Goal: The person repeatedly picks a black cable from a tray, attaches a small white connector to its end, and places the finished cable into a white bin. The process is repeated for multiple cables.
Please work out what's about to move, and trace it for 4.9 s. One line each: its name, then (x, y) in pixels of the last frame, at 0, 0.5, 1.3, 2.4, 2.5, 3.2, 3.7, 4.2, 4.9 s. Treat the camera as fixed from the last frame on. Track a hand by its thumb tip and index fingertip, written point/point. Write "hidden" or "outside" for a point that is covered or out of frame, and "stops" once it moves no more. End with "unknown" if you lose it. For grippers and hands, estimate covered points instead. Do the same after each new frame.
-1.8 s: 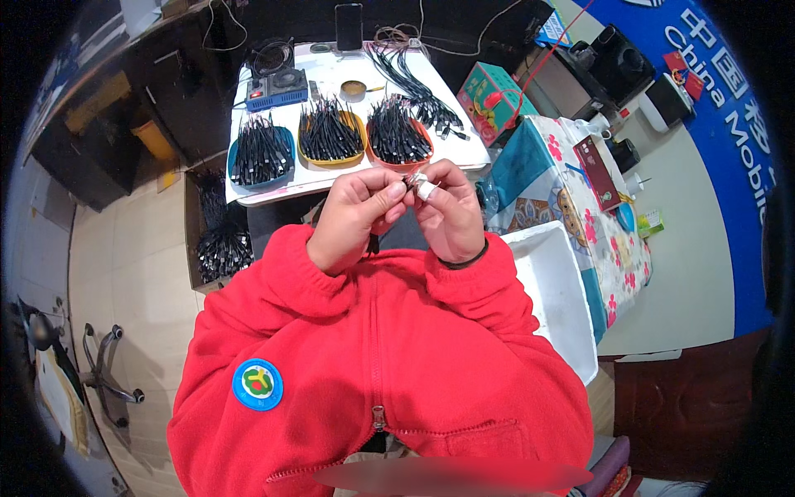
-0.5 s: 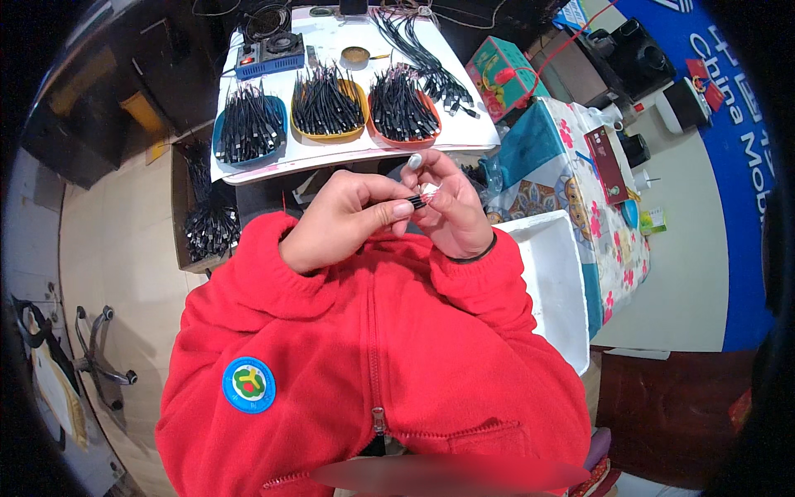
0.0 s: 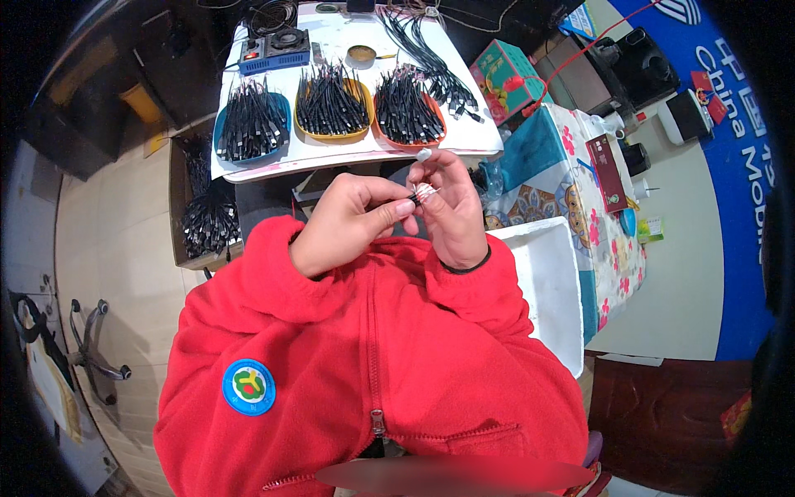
black multi-head cable bundle: (414, 199) (408, 203) (407, 221) (411, 218) (412, 219) (404, 230) (386, 223) (397, 231) (399, 240)
left hand: (410, 207)/(418, 210) (408, 211)/(405, 216) (405, 225)/(407, 237) (397, 231)/(401, 217) (398, 230)/(402, 219) (392, 232)/(401, 238) (379, 225)/(385, 222) (387, 236)/(397, 227) (389, 244)/(398, 238)
right hand: (423, 190)/(427, 156) (417, 199)/(424, 206) (436, 224)/(432, 214) (425, 226)/(422, 212) (425, 217)/(414, 219) (427, 232)/(424, 212) (452, 209)/(455, 196) (418, 233)/(413, 217) (419, 248)/(417, 233)

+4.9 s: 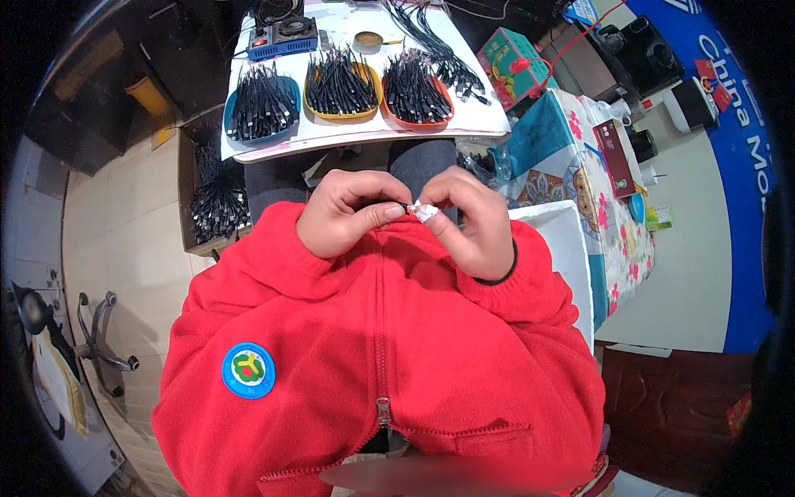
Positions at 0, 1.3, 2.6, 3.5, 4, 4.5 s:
black multi-head cable bundle: (409, 209) (389, 142) (353, 42) (350, 39) (283, 29) (277, 36)
left hand: (399, 213)/(408, 207) (377, 148)/(388, 140) (344, 43)/(344, 43) (345, 39)/(347, 39) (280, 30)/(280, 27) (274, 33)/(273, 33)
right hand: (429, 216)/(427, 201) (398, 141)/(400, 128) (337, 204)/(328, 202) (336, 203)/(332, 204) stops

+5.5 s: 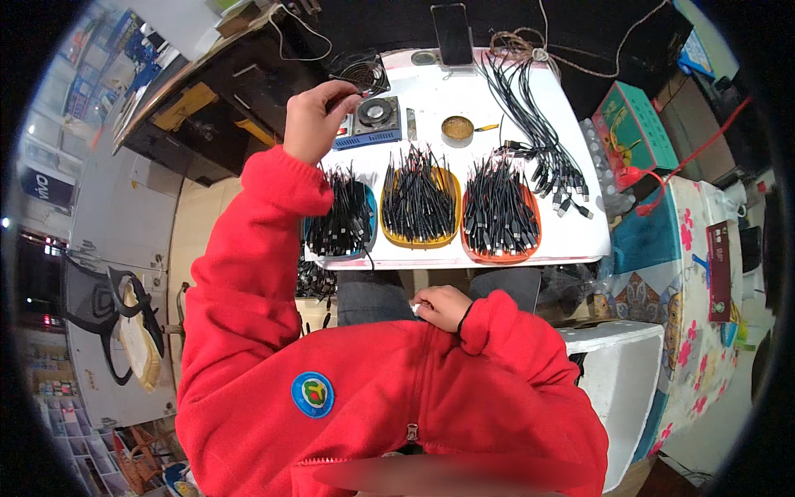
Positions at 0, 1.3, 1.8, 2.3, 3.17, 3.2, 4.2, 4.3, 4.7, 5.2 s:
black multi-head cable bundle: (364, 94) (569, 366) hidden hidden hidden hidden hidden hidden hidden hidden
short black cable: hidden hidden hidden hidden (355, 258) (357, 266) (412, 303) (416, 303) (421, 319) (424, 321)
short black cable: hidden hidden hidden hidden (412, 281) (410, 289) (421, 316) (420, 314) hidden hidden
left hand: (354, 100)/(354, 93) (418, 290)/(428, 282) (348, 199)/(338, 202) (350, 187)/(340, 191) (343, 208)/(355, 204) (350, 219)/(363, 216) (409, 309)/(417, 296) (413, 312)/(421, 298) (415, 317)/(428, 313) (417, 325)/(424, 320)
right hand: (416, 308)/(417, 305) (567, 374)/(569, 378) (543, 316)/(552, 316) (444, 187)/(453, 185) (420, 258)/(424, 251) (417, 270)/(421, 262) (434, 315)/(440, 301) (428, 315)/(433, 303) (434, 330)/(435, 318) (431, 327)/(432, 310)

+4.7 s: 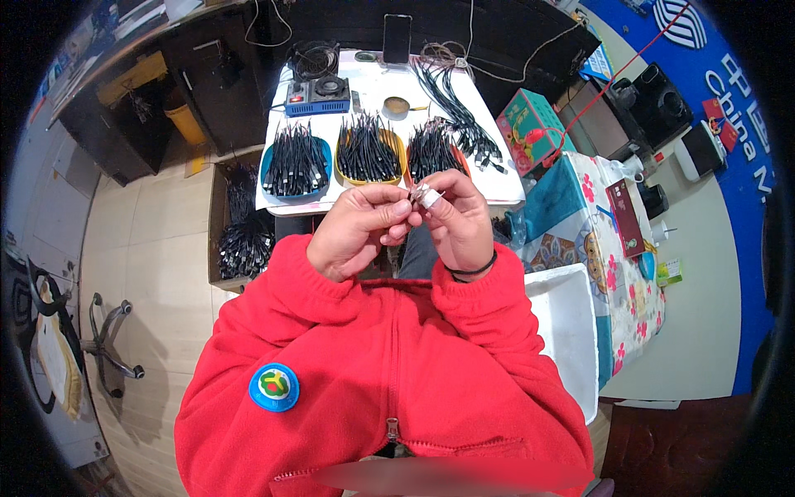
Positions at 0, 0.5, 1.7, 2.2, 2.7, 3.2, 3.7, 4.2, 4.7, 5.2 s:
short black cable: (411, 199) (411, 206) (404, 206) (396, 194) (390, 188) (399, 195) (408, 201) (416, 210) (421, 220) (402, 200)
short black cable: hidden hidden hidden (457, 148) (415, 207) (406, 224) hidden hidden hidden hidden
left hand: (402, 202)/(413, 199) (404, 212)/(408, 210) (398, 210)/(402, 206) (393, 200)/(398, 196) (389, 179)/(399, 170) (401, 197)/(409, 185) (406, 207)/(417, 199) (406, 216)/(418, 212) (415, 225)/(424, 230) (397, 204)/(404, 211)
right hand: (428, 200)/(426, 191) (421, 205)/(418, 193) (431, 183)/(423, 177) (461, 143)/(464, 143) (426, 179)/(428, 170) (413, 212)/(418, 204) (423, 208)/(423, 200) (434, 206)/(422, 195) (432, 212)/(420, 196) (468, 119)/(472, 121)

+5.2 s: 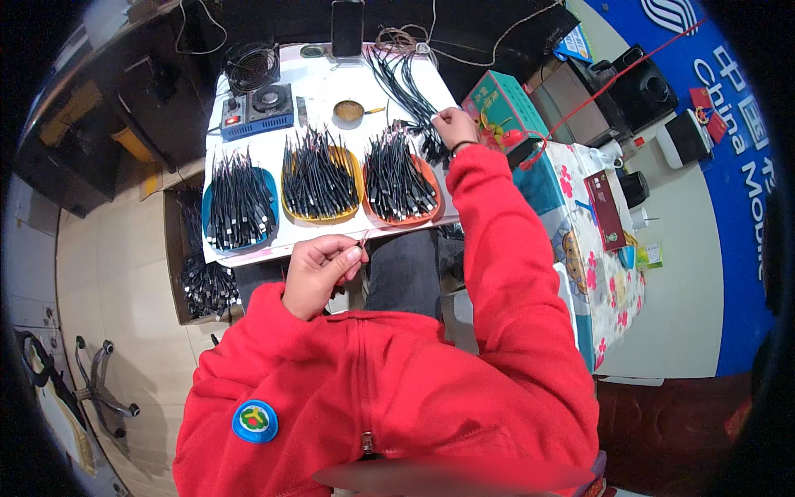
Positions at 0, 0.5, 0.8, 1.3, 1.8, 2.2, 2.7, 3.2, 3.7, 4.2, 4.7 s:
short black cable: (361, 245) (344, 230) (355, 247) (328, 264) (372, 304) (360, 284) (382, 298) (397, 314) (407, 324) (407, 311) (404, 312)
long black USB cable: (422, 118) (431, 95) (449, 194) (343, 278) (400, 250) (410, 277) hidden hidden hidden hidden hidden
left hand: (356, 252)/(365, 258) (342, 236)/(353, 238) (353, 214)/(371, 217) (326, 208)/(349, 205) (366, 310)/(380, 320) (354, 279)/(375, 281) (374, 303)/(385, 307) (383, 318)/(398, 314) (402, 334)/(411, 331) (398, 322)/(408, 324) (400, 322)/(409, 324)
right hand: (433, 117)/(437, 118) (452, 90)/(457, 99) (470, 163)/(465, 167) (365, 308)/(369, 300) (416, 249)/(406, 212) (427, 278)/(429, 259) (408, 301)/(404, 288) (419, 312)/(413, 291) (419, 311)/(410, 290) (413, 305)/(403, 284) (407, 305)/(402, 274)

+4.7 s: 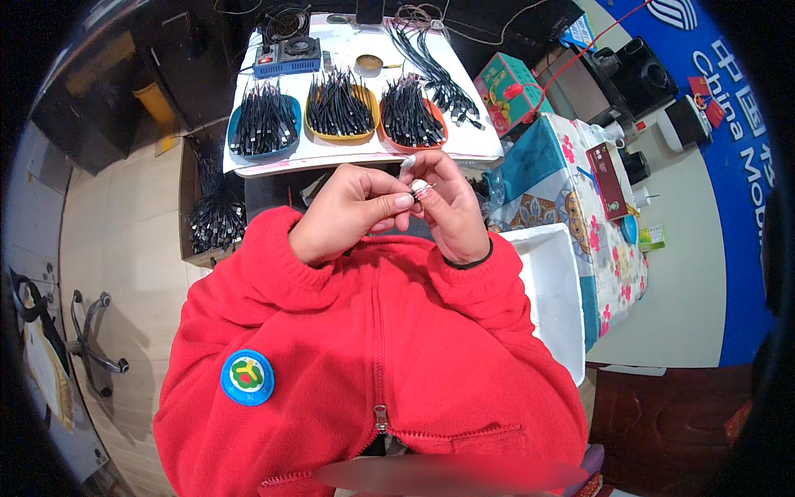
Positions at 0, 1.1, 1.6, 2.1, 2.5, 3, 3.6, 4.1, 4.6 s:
short black cable: (414, 194) (415, 200) (413, 198) (402, 196) (409, 208) (410, 199) (414, 205) (408, 208) (397, 215)
left hand: (409, 200)/(418, 208) (411, 205)/(417, 214) (406, 201)/(409, 217) (396, 201)/(393, 218) (402, 212)/(400, 229) (398, 214)/(401, 205) (400, 223)/(405, 215) (400, 219)/(401, 219) (389, 215)/(398, 223)
right hand: (417, 185)/(413, 161) (420, 188)/(414, 149) (452, 169)/(432, 179) (482, 167)/(467, 180) (430, 214)/(426, 197) (419, 205)/(413, 201) (423, 214)/(425, 202) (427, 212)/(425, 195) (418, 225)/(411, 202)

